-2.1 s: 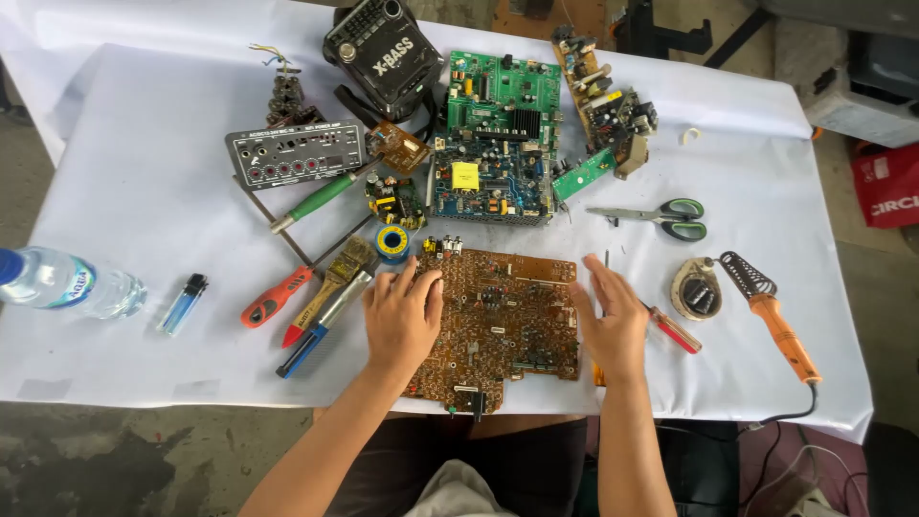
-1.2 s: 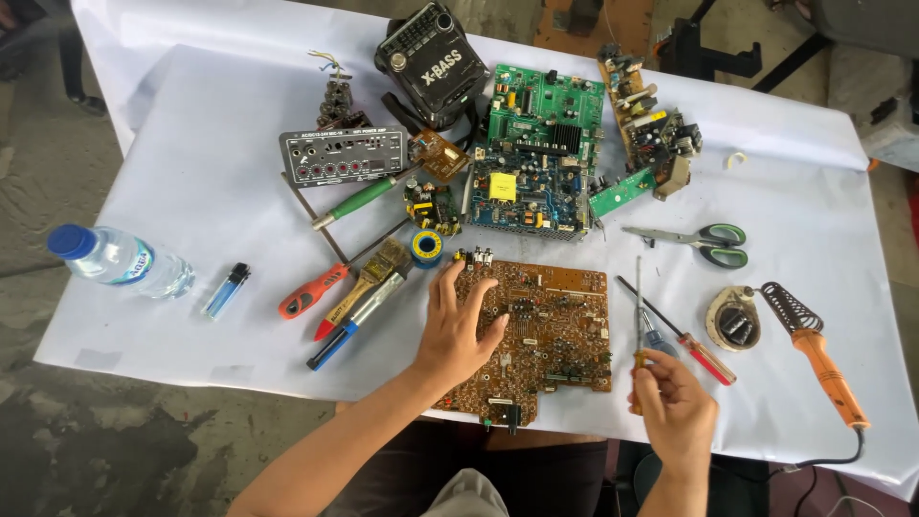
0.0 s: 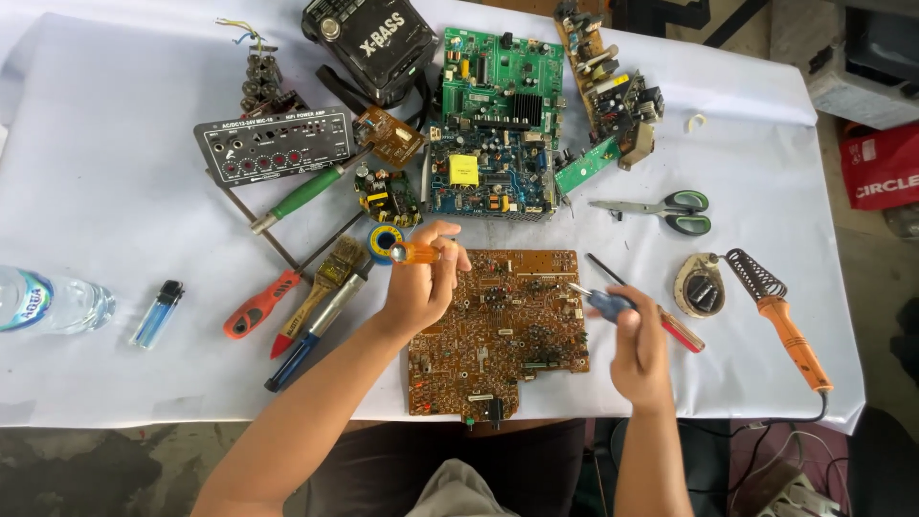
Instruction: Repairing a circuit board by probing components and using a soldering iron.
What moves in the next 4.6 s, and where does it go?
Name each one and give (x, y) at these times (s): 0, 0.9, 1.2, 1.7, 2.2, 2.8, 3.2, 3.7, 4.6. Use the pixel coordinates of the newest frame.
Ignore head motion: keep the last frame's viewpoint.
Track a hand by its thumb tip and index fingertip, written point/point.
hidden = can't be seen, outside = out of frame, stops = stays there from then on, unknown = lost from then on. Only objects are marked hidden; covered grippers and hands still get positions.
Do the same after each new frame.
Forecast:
orange-handled screwdriver: (431, 254) (437, 274) (453, 273) (449, 294) (439, 273) (441, 265) (432, 214) (452, 206) (475, 215)
stubby blue screwdriver: (603, 302) (582, 262) (582, 258) (587, 258) (594, 253) (592, 234) (563, 209) (582, 214) (556, 218)
left hand: (451, 252)/(457, 232) (453, 258)/(452, 233) (469, 264)/(465, 221) (458, 290)/(455, 241) (451, 272)/(442, 219) (469, 258)/(474, 266) (412, 228)/(444, 220) (442, 218)/(431, 190) (469, 225)/(444, 195)
right hand: (636, 312)/(611, 289) (611, 275)/(589, 256) (614, 273)/(591, 253) (617, 270)/(591, 250) (624, 267)/(600, 244) (632, 243)/(602, 224) (571, 207)/(556, 199) (587, 215)/(587, 198) (546, 220)/(545, 205)

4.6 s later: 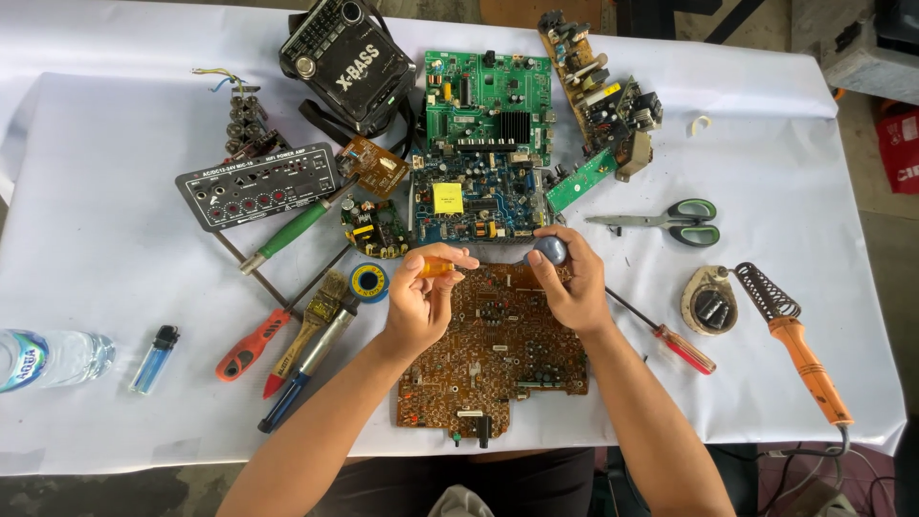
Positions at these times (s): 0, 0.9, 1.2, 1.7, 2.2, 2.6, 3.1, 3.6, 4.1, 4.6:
orange-handled screwdriver: (448, 269) (451, 268) (462, 273) (460, 274) (463, 276) (469, 281) (460, 268) stops
stubby blue screwdriver: (547, 251) (546, 257) (543, 259) (543, 259) (542, 260) (542, 261) (534, 256) stops
left hand: (452, 268)/(419, 245) (450, 273)/(431, 251) (465, 277)/(442, 262) (462, 279)/(436, 261) (467, 283)/(447, 262) (479, 292)/(461, 272) (459, 277)/(439, 248) (459, 278)/(435, 251) (458, 273)/(438, 246) (459, 274)/(439, 245)

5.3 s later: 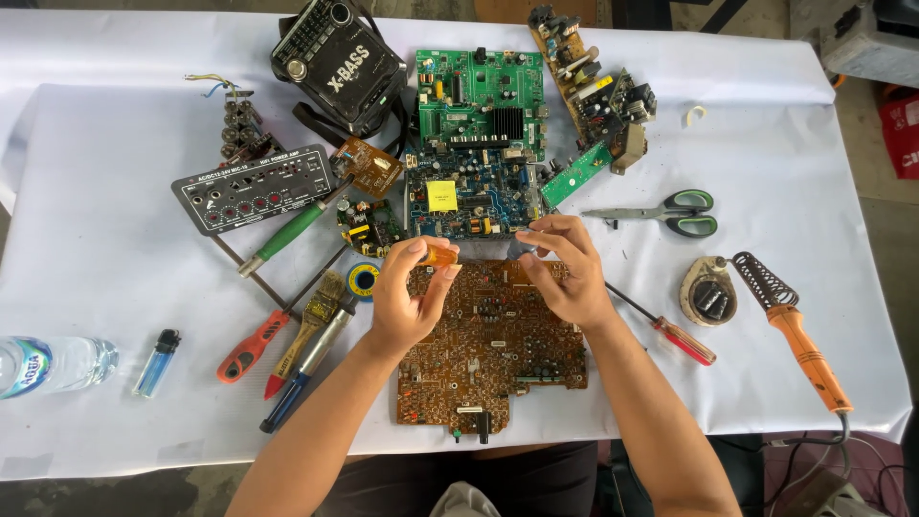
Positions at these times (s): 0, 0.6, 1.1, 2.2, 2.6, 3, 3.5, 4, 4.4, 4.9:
orange-handled screwdriver: (449, 258) (447, 259) (451, 263) (453, 273) stops
left hand: (451, 266)/(426, 237) (451, 268)/(428, 240) (449, 271)/(432, 246) (462, 287)/(439, 269) (456, 279)/(444, 265) (465, 283)/(449, 266) (464, 285)/(454, 263) (466, 285)/(451, 268) (465, 281)/(451, 265) (465, 282)/(457, 264)

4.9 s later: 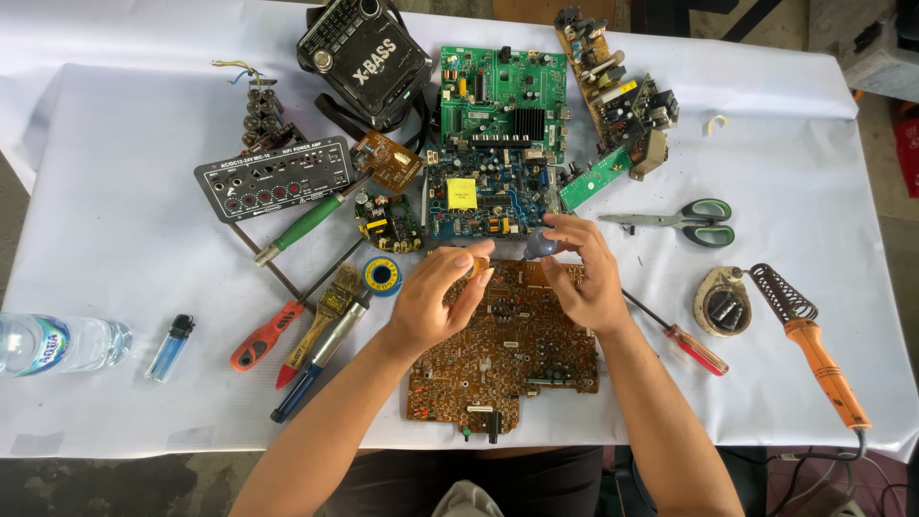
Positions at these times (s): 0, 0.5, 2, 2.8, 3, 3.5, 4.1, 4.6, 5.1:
orange-handled screwdriver: (480, 266) (480, 262) (484, 263) (484, 260) (483, 262) (483, 263) (487, 270) (488, 270) (459, 279)
left hand: (484, 276)/(479, 256) (481, 272)/(478, 249) (485, 270)/(486, 253) (483, 267)/(485, 246) (487, 272)/(490, 256) (499, 266)/(492, 247) (507, 276)/(499, 258) (505, 273)/(505, 254) (467, 284)/(461, 261)

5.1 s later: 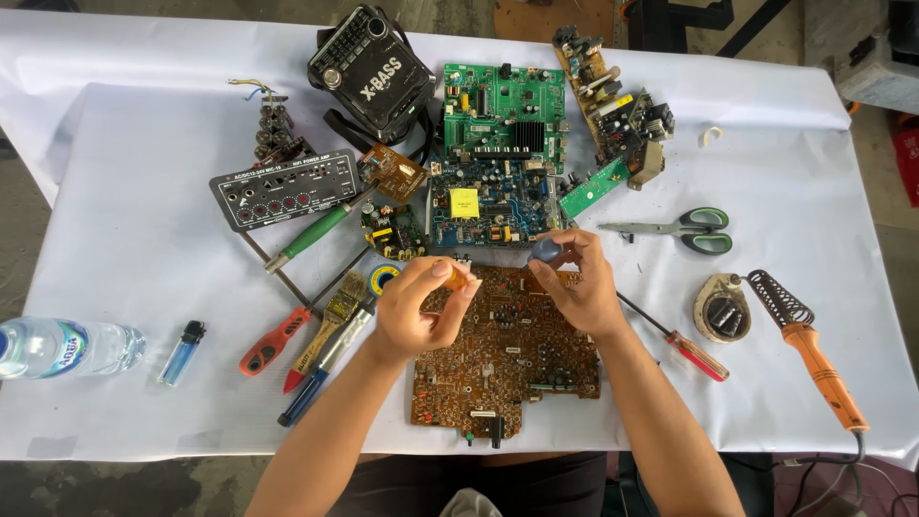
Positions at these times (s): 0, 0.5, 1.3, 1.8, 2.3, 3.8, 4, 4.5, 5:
orange-handled screwdriver: (458, 280) (468, 292) (465, 293) (464, 287) (464, 291) (464, 302) (451, 303) (460, 297) (460, 298)
left hand: (466, 285)/(460, 262) (474, 298)/(475, 275) (467, 299)/(470, 273) (442, 290)/(462, 260) (450, 293)/(467, 269) (476, 311)/(474, 293) (479, 312)/(465, 293) (471, 306)/(460, 285) (462, 307)/(459, 287)
right hand: (534, 265)/(554, 240) (538, 264)/(559, 243) (555, 258)/(542, 234) (565, 256)/(542, 237) (547, 259)/(547, 237) stops

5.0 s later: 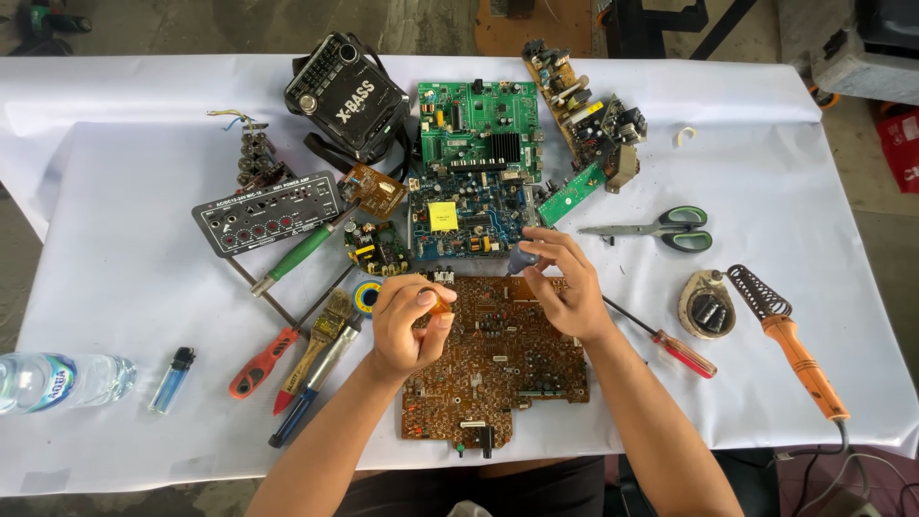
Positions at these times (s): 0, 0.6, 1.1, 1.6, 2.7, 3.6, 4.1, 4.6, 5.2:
left hand: (443, 315)/(437, 295) (452, 316)/(430, 291) (442, 312)/(431, 289) (453, 312)/(444, 294) (446, 314)/(449, 288) (457, 311)/(454, 292) stops

